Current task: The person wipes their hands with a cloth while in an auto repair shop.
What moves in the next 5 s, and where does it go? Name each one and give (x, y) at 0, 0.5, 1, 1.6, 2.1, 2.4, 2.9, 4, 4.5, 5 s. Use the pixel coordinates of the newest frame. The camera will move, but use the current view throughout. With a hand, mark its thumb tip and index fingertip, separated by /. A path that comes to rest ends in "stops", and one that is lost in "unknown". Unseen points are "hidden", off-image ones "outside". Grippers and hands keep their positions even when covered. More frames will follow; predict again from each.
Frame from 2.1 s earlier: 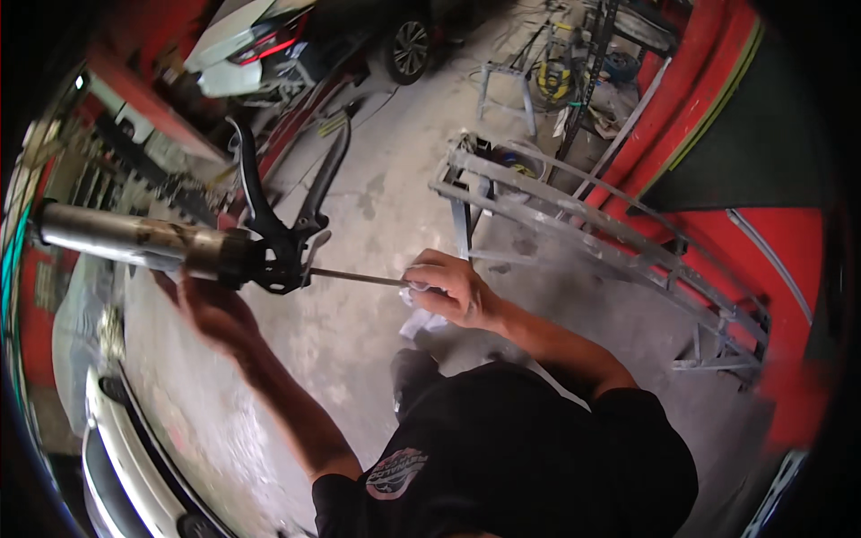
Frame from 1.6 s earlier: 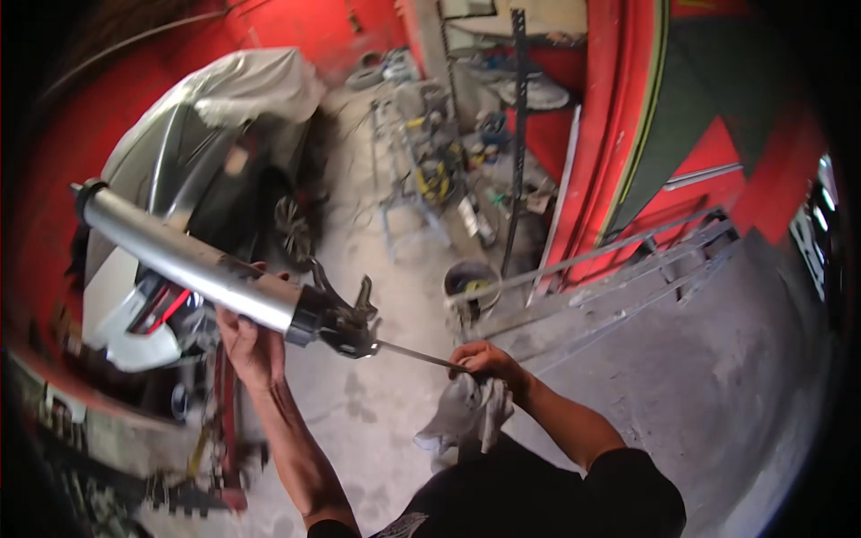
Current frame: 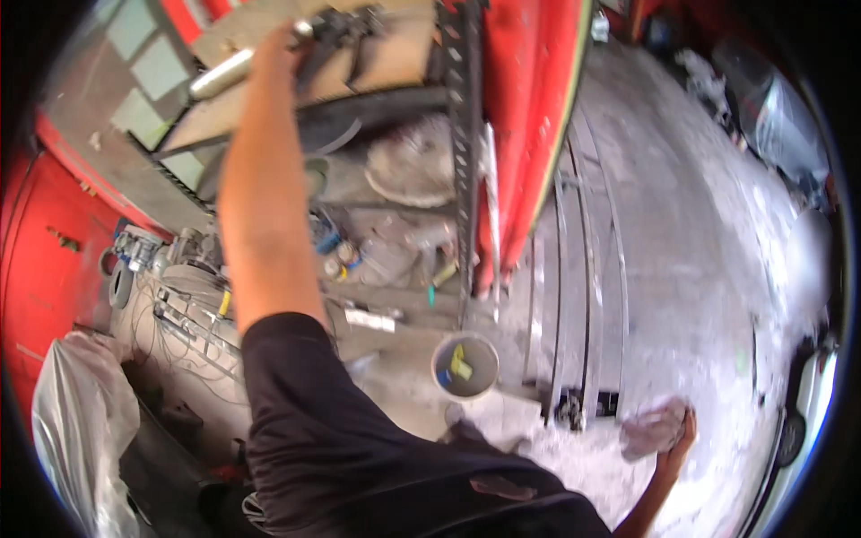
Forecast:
white wiping rag: (652, 429) (668, 388) (636, 386) (670, 397) (730, 377) (743, 324) (750, 253) (692, 99) (658, 55) (631, 33)
left hand: (302, 24)/(293, 20) (242, 117)/(238, 110) (549, 393)/(546, 379) (675, 376)/(670, 375) (717, 356)/(714, 358) (728, 307)/(728, 310) (739, 221)/(740, 227) (689, 99)/(688, 98) (648, 42)/(648, 44) (630, 23)/(630, 24)
right hand: (690, 411)/(686, 401) (694, 396)/(700, 364) (668, 377)/(655, 357) (686, 397)/(694, 377) (717, 367)/(721, 352) (731, 322)/(731, 313) (755, 244)/(754, 237) (697, 95)/(694, 96) (664, 55)/(662, 54) (632, 33)/(635, 33)

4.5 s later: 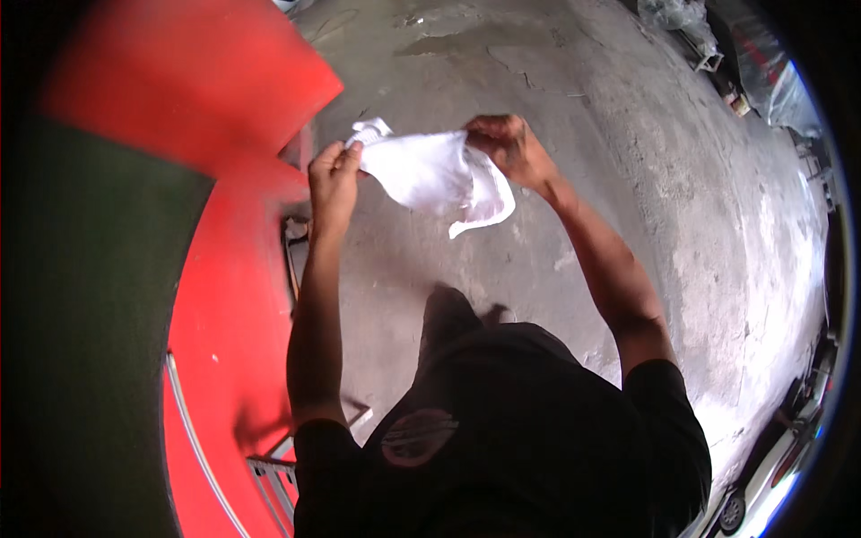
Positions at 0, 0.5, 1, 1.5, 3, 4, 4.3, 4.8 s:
white wiping rag: (433, 172) (358, 33) outside outside outside outside outside outside
left hand: (357, 136)/(362, 152) outside outside outside (264, 6)/(262, 9) outside outside outside
right hand: (472, 134)/(463, 127) (360, 31)/(379, 14) outside outside outside outside outside outside

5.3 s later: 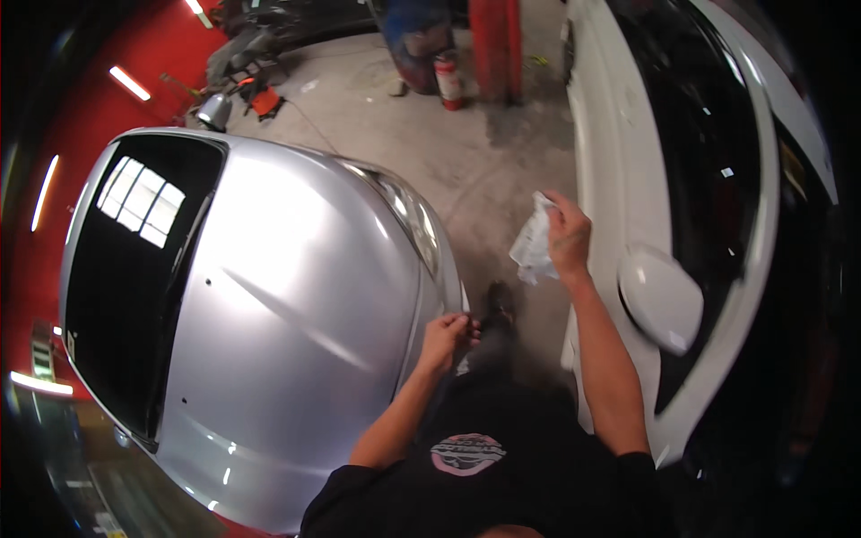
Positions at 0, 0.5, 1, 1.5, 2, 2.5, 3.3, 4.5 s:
white wiping rag: (534, 243) (491, 102) (382, 62) (309, 49) (305, 49) (339, 20) outside outside
left hand: (466, 313)/(473, 313) (440, 135)/(448, 138) (360, 145)/(363, 148) (302, 142)/(303, 141) (274, 125)/(274, 126) (286, 78)/(287, 81) (388, 3)/(391, 7) outside
right hand: (555, 209)/(550, 194) (498, 72)/(493, 67) (384, 46)/(378, 43) (311, 35)/(308, 35) (307, 37)/(305, 36) (344, 12)/(346, 11) outside outside

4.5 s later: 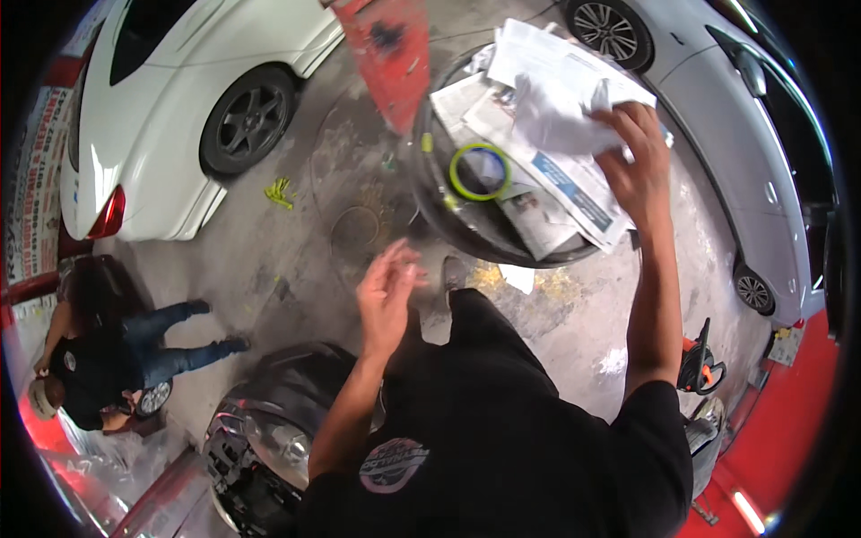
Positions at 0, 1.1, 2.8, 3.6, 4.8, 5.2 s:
white wiping rag: (565, 116) (526, 165) (526, 165) (568, 142) (371, 216) (402, 195)
long white cloth strip: hidden hidden (410, 17) (494, 76) hidden hidden
left hand: (411, 262)/(405, 236) (500, 84)/(503, 59) outside (444, 53)/(476, 42) (378, 216)/(384, 216) (394, 171)/(386, 156)
right hand: (595, 152)/(588, 118) (562, 113)/(577, 93) (563, 107)/(572, 68) (626, 197)/(643, 152) (376, 219)/(376, 213) (411, 191)/(413, 185)

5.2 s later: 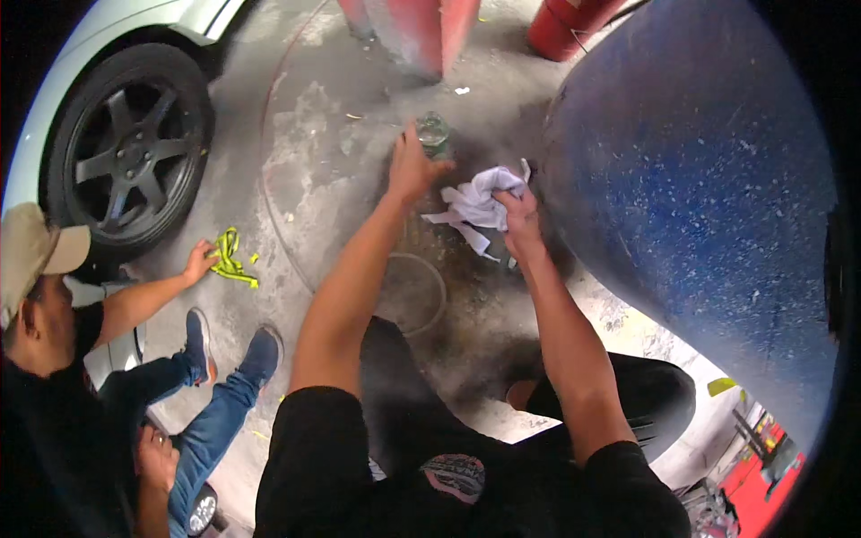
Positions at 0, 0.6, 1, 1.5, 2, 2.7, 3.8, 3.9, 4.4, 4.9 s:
white wiping rag: (480, 202) (464, 207) (435, 218) (443, 212) (494, 197) (475, 225) (466, 225) (465, 221) (491, 230) (455, 229)
small clear bottle with green label: (430, 136) (430, 188) (410, 191) (417, 182) (450, 136) stops
left hand: (444, 150)/(415, 122) (426, 200)/(427, 165) (394, 198)/(407, 164) (403, 190)/(412, 152) (463, 150)/(445, 117) (425, 208)/(457, 201) (426, 223)/(444, 204) (432, 229)/(451, 212) (442, 222)/(465, 213) (454, 217)/(475, 214)
right hand: (500, 188)/(500, 173) (485, 170)/(476, 161) (459, 183)/(447, 177) (463, 175)/(452, 166) (524, 171)/(507, 156) (448, 226)/(446, 205) (448, 235)/(446, 206) (444, 232)/(436, 205) (471, 227)/(467, 209) (480, 208)/(472, 197)

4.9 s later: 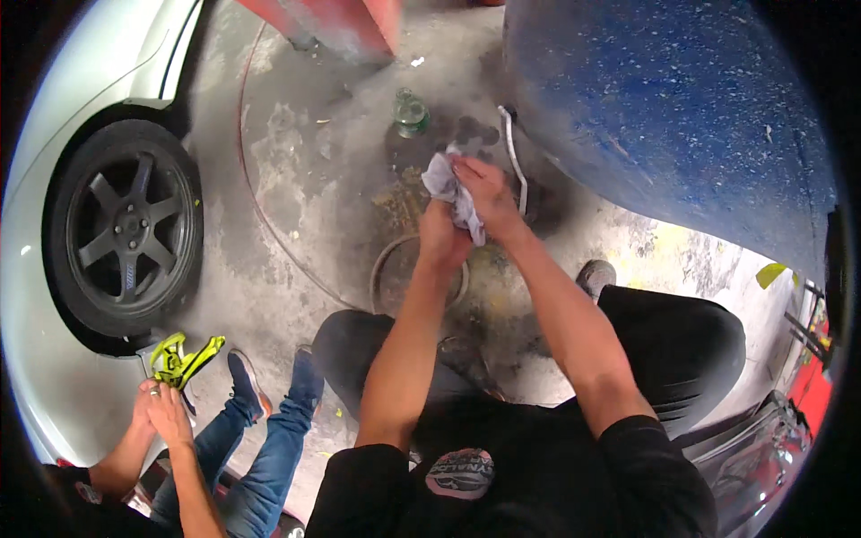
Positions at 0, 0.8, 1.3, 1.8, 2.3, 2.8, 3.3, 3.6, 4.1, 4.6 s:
white wiping rag: (452, 191) (455, 173) (467, 183) (469, 171) (490, 185) (502, 191) (503, 191) (503, 197) (487, 202) (456, 194)
left hand: (447, 180)/(468, 170) (439, 179)/(454, 171) (446, 182)/(466, 185) (459, 173)/(467, 162) (486, 184)/(486, 174) (492, 183)/(495, 179) (498, 191)/(498, 177) (492, 183)/(495, 180) (480, 174)/(497, 174) (451, 179)/(468, 178)
right hand: (470, 162)/(458, 154) (466, 205)/(455, 171) (475, 234)/(465, 214) (493, 205)/(478, 180) (515, 134)/(476, 118) (539, 132)/(504, 117) (542, 135)/(499, 116) (532, 138)/(497, 117) (465, 154)/(461, 128) (465, 180)/(457, 147)

